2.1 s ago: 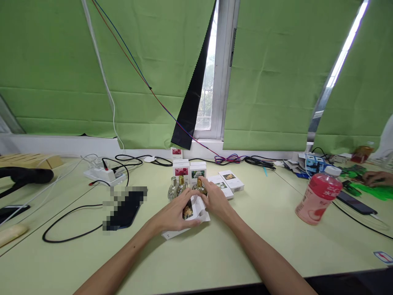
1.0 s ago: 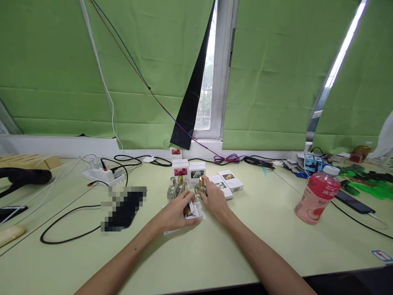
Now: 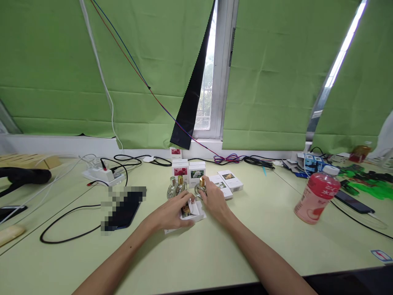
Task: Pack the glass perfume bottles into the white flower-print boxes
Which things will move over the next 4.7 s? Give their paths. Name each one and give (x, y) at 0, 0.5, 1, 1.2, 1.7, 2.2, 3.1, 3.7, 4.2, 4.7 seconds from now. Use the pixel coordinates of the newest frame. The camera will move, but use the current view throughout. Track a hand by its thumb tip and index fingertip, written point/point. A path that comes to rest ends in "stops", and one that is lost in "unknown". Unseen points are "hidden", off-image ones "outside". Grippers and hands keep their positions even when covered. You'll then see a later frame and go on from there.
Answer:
white flower-print box: (187, 212) (187, 212) (188, 213) (188, 212) (189, 209) (189, 208) (190, 205) stops
left hand: (192, 222)/(193, 207) (194, 221)/(198, 203) (194, 221)/(198, 206) (195, 220)/(197, 207) (197, 214)/(197, 200) (198, 211)/(198, 196) (199, 210)/(197, 195) (198, 208)/(194, 192) stops
right hand: (202, 191)/(201, 178) (203, 190)/(202, 178) (206, 185)/(207, 173) (207, 184)/(210, 173) (209, 182)/(214, 175) (209, 182)/(213, 177) (205, 186)/(209, 181) (204, 187)/(208, 183) stops

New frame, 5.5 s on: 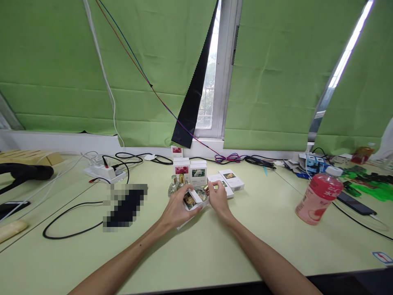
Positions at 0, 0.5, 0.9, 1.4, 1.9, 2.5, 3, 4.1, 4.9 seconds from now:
right hand: (209, 181)/(211, 187) (209, 183)/(210, 188) (209, 183)/(210, 188) (209, 185)/(209, 189) (207, 185)/(207, 190) (204, 185)/(204, 191) (203, 188)/(204, 193) (200, 191)/(201, 195) (197, 191)/(199, 195)

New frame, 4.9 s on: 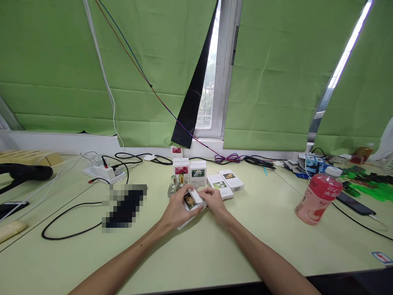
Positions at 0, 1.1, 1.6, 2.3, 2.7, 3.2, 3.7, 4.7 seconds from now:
left hand: (200, 206)/(194, 191) (200, 205)/(194, 191) (201, 203)/(194, 190) (200, 204)/(192, 189) (200, 204)/(191, 190) (200, 204)/(189, 189) (198, 199)/(189, 187) (192, 192)/(194, 186)
right hand: (196, 191)/(199, 196) (197, 191)/(198, 199) (202, 183)/(200, 194) (204, 183)/(206, 186) (204, 186)/(205, 184) (205, 183)/(205, 179) (205, 181)/(203, 181) (208, 176)/(203, 185)

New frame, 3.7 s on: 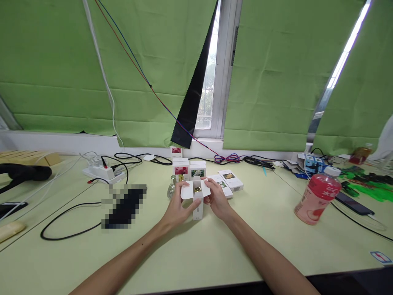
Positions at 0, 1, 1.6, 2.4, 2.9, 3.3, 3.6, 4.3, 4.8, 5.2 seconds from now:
left hand: (198, 199)/(189, 187) (191, 192)/(194, 186) (188, 188)/(190, 186) (191, 188)/(186, 186) (191, 189)/(192, 183) (194, 192)/(193, 185) stops
right hand: (204, 181)/(203, 181) (208, 176)/(203, 185) (204, 179)/(201, 183) (205, 179)/(203, 182) (205, 180)/(203, 184) (204, 181)/(204, 186) (204, 182)/(204, 186) (204, 183)/(205, 189) stops

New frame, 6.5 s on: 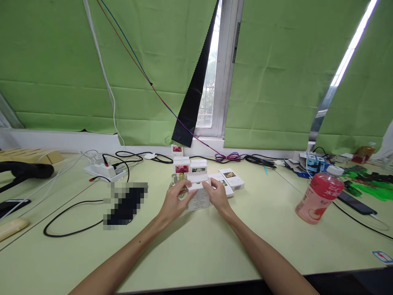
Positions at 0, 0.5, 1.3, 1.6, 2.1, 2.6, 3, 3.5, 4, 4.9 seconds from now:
left hand: (195, 190)/(192, 187) (195, 191)/(192, 179) (195, 190)/(192, 184) (195, 190)/(192, 186) (194, 190)/(194, 186) (193, 189)/(194, 186) (193, 189)/(193, 191) (190, 186)/(192, 192) (190, 186)/(192, 191) (192, 186)/(194, 183)
right hand: (204, 182)/(206, 189) (206, 179)/(205, 187) (209, 179)/(205, 184) (208, 180)/(205, 183) (207, 181)/(207, 175) (208, 182)/(204, 179) (209, 184)/(202, 180) (209, 184)/(201, 180) unknown

